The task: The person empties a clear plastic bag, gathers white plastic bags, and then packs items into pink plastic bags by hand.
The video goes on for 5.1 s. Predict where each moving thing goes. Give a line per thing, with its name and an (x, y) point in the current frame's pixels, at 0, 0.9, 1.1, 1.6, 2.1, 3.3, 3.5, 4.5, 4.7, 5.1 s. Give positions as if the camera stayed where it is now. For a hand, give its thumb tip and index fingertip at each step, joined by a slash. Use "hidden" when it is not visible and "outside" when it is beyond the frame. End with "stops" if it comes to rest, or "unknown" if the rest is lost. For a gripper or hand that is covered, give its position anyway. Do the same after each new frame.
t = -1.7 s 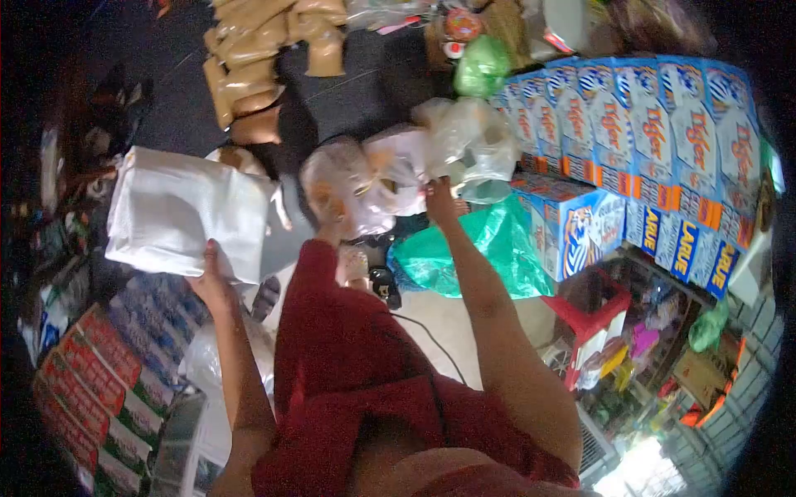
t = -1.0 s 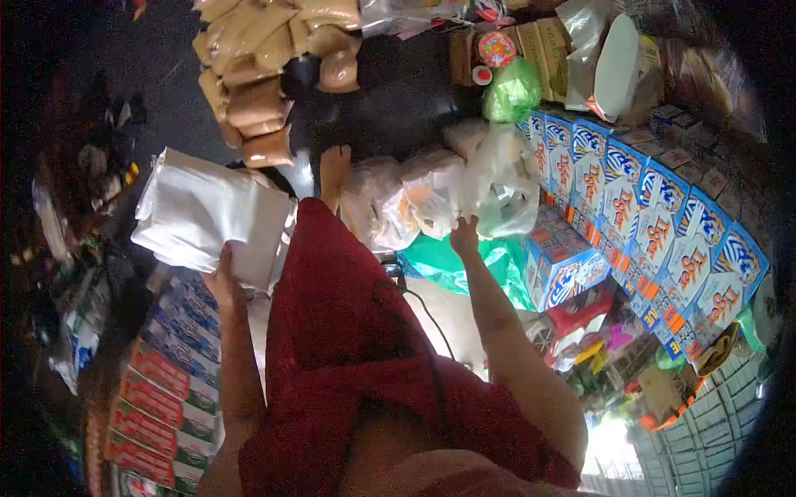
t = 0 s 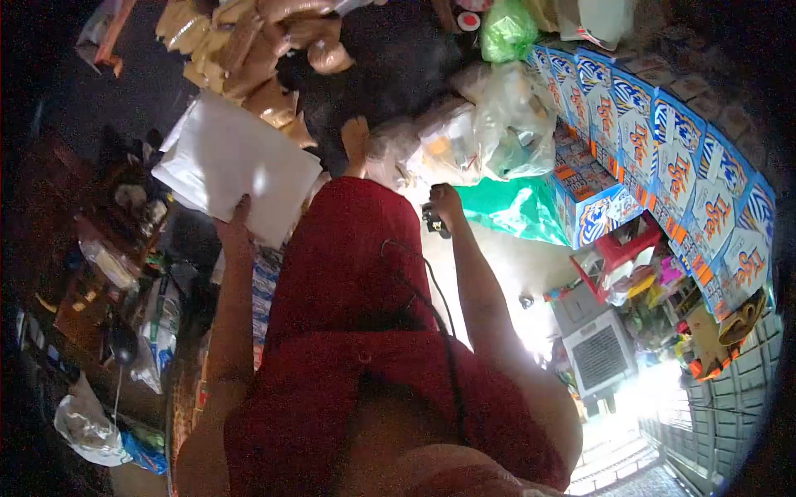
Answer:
stack of folded white bags: (236, 168) (267, 104) (320, 58) (370, 61) (353, 66) (352, 79) (332, 74) (302, 114) (308, 153) (268, 101)
small filled green plastic bag: (507, 31) (507, 31) (507, 31) (508, 26) (517, 34) (526, 99) (520, 104) stops
left hand: (248, 199)/(228, 187) (287, 173)/(234, 146) (327, 114)/(272, 103) (379, 100)/(334, 92) (367, 97)/(326, 93) (362, 119)/(320, 111) (331, 122)/(288, 114) (268, 159)/(293, 93) (271, 191)/(290, 137) (222, 177)/(200, 134)
right hand: (430, 191)/(430, 190) (528, 124)/(525, 119) (500, 77)/(503, 73) (505, 36)/(516, 32) (535, 65)/(535, 61) (499, 133)/(508, 126) (505, 158)/(505, 155) (261, 77)/(243, 4) (340, 134)/(318, 102) (436, 46)/(421, 29)

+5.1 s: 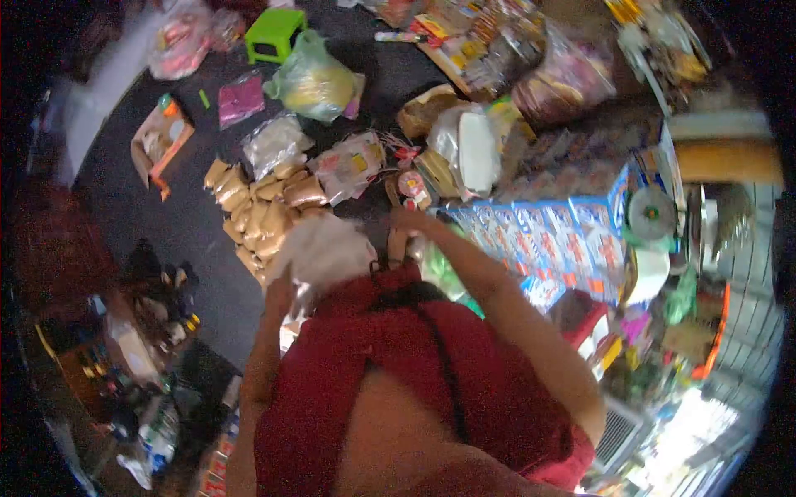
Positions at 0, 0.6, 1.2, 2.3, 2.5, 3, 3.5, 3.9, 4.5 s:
stack of folded white bags: (323, 252) (259, 177) (283, 74) outside outside outside outside outside outside
left hand: (297, 284)/(288, 261) (246, 225)/(223, 211) (263, 115)/(237, 97) outside outside outside outside outside outside
right hand: (390, 229)/(383, 221) (468, 233)/(471, 232) (700, 124)/(702, 127) outside outside outside outside outside outside

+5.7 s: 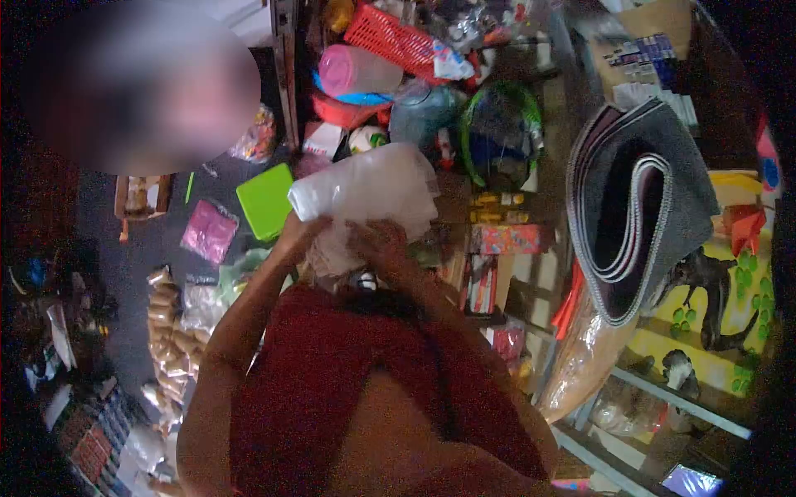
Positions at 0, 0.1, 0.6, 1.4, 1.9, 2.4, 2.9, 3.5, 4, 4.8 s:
stack of folded white bags: (367, 199) (367, 208) (392, 225) (375, 215) (396, 219) (428, 177) (443, 180) (509, 132) (504, 141) (504, 141)
left hand: (325, 219)/(322, 202) (327, 222)/(321, 201) (354, 244)/(355, 204) (351, 195)/(348, 178) (357, 215)/(356, 208) (384, 172)/(384, 168) (416, 170)/(412, 163) (492, 149)/(482, 140) (332, 235)/(330, 232) (293, 346)/(293, 346)
right hand: (364, 259)/(348, 240) (363, 264)/(350, 239) (419, 227)/(453, 213) (429, 213)/(427, 204) (446, 207)/(454, 194) (490, 147)/(501, 140) (499, 159)/(510, 153) (498, 146)/(507, 139) (481, 143)/(489, 137) (487, 166)/(496, 160)

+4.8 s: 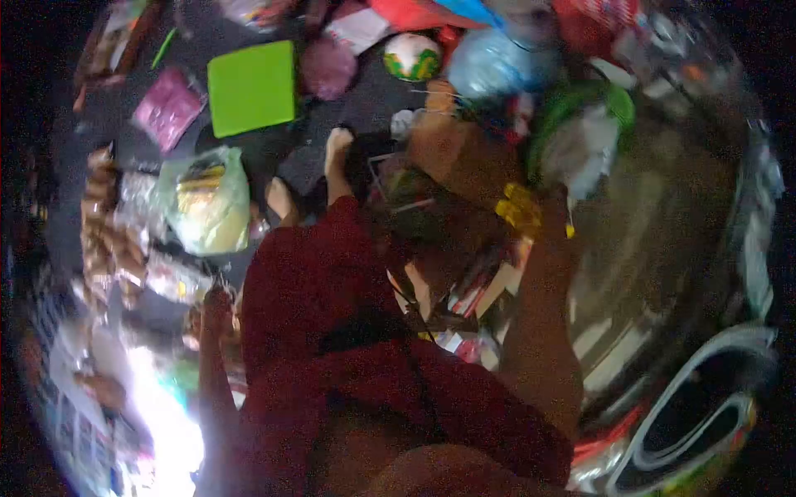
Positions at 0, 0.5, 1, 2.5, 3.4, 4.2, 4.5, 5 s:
left hand: (225, 295)/(226, 294) (215, 295)/(220, 295) (263, 335)/(261, 332) (320, 348)/(321, 340) (232, 335)/(236, 332) (86, 297)/(91, 291) (116, 276)/(125, 272) (109, 199)/(121, 207)
right hand: (556, 171)/(568, 170) (499, 184)/(511, 177) (397, 209)/(396, 199) (170, 213)/(171, 197) (201, 68)/(208, 66) (139, 49)/(153, 47) (110, 40)/(114, 49) unknown

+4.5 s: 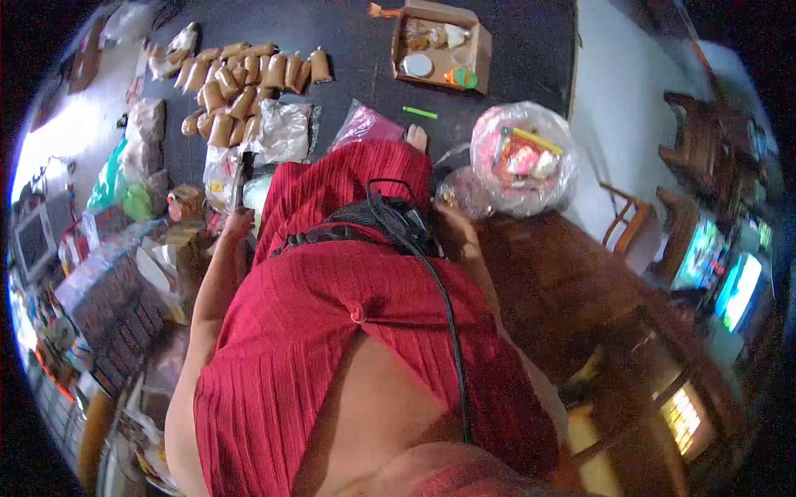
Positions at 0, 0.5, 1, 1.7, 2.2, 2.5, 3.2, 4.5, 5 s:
pack of pink plastic bags: (366, 127) (366, 127) (366, 127) (366, 127) (366, 127) (366, 127) (343, 133) (379, 159) (377, 158)
left hand: (252, 209)/(255, 212) (322, 221)/(318, 232) (329, 149)/(328, 152) (315, 133)/(314, 128) (283, 217)/(285, 215) (323, 174)/(326, 178) (339, 151)/(341, 151) (361, 177)/(346, 169) (363, 178)/(354, 170)
right hand: (438, 206)/(430, 208) (478, 132)/(476, 132) (387, 135)/(390, 132) (380, 139)/(376, 130) (397, 156)/(396, 148) (411, 144)/(411, 137) (420, 137)/(420, 134) (401, 157)/(402, 140) (396, 167)/(393, 160)

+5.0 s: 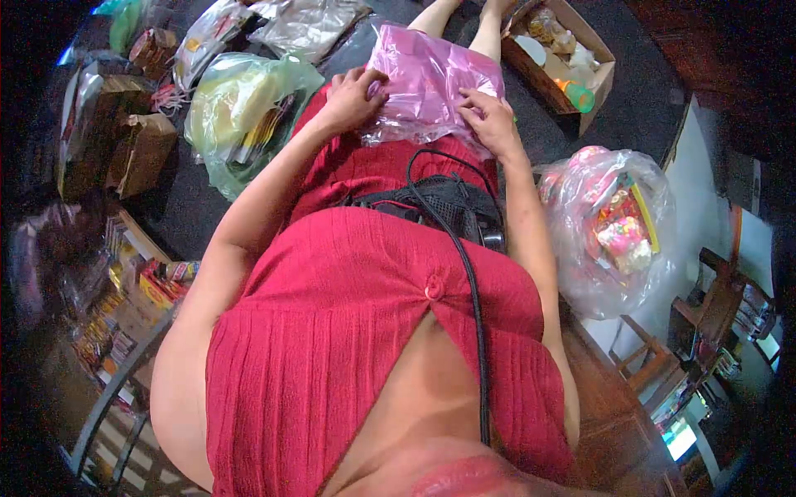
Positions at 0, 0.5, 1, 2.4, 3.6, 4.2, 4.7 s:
pack of pink plastic bags: (432, 84) (434, 85) (435, 86) (418, 87) (407, 84) (400, 86) (388, 88)
left hand: (387, 95)/(382, 76) (423, 119)/(436, 100) (431, 74)/(429, 71) (439, 135)/(442, 118) (382, 144)/(391, 129) (363, 148)/(369, 135) (348, 157)/(355, 144)
right hand: (460, 112)/(461, 98) (467, 121)/(473, 117) (506, 86)/(507, 88) (466, 125)/(470, 115) (430, 130)/(427, 102) (425, 133)/(423, 106) (424, 129)/(423, 105)

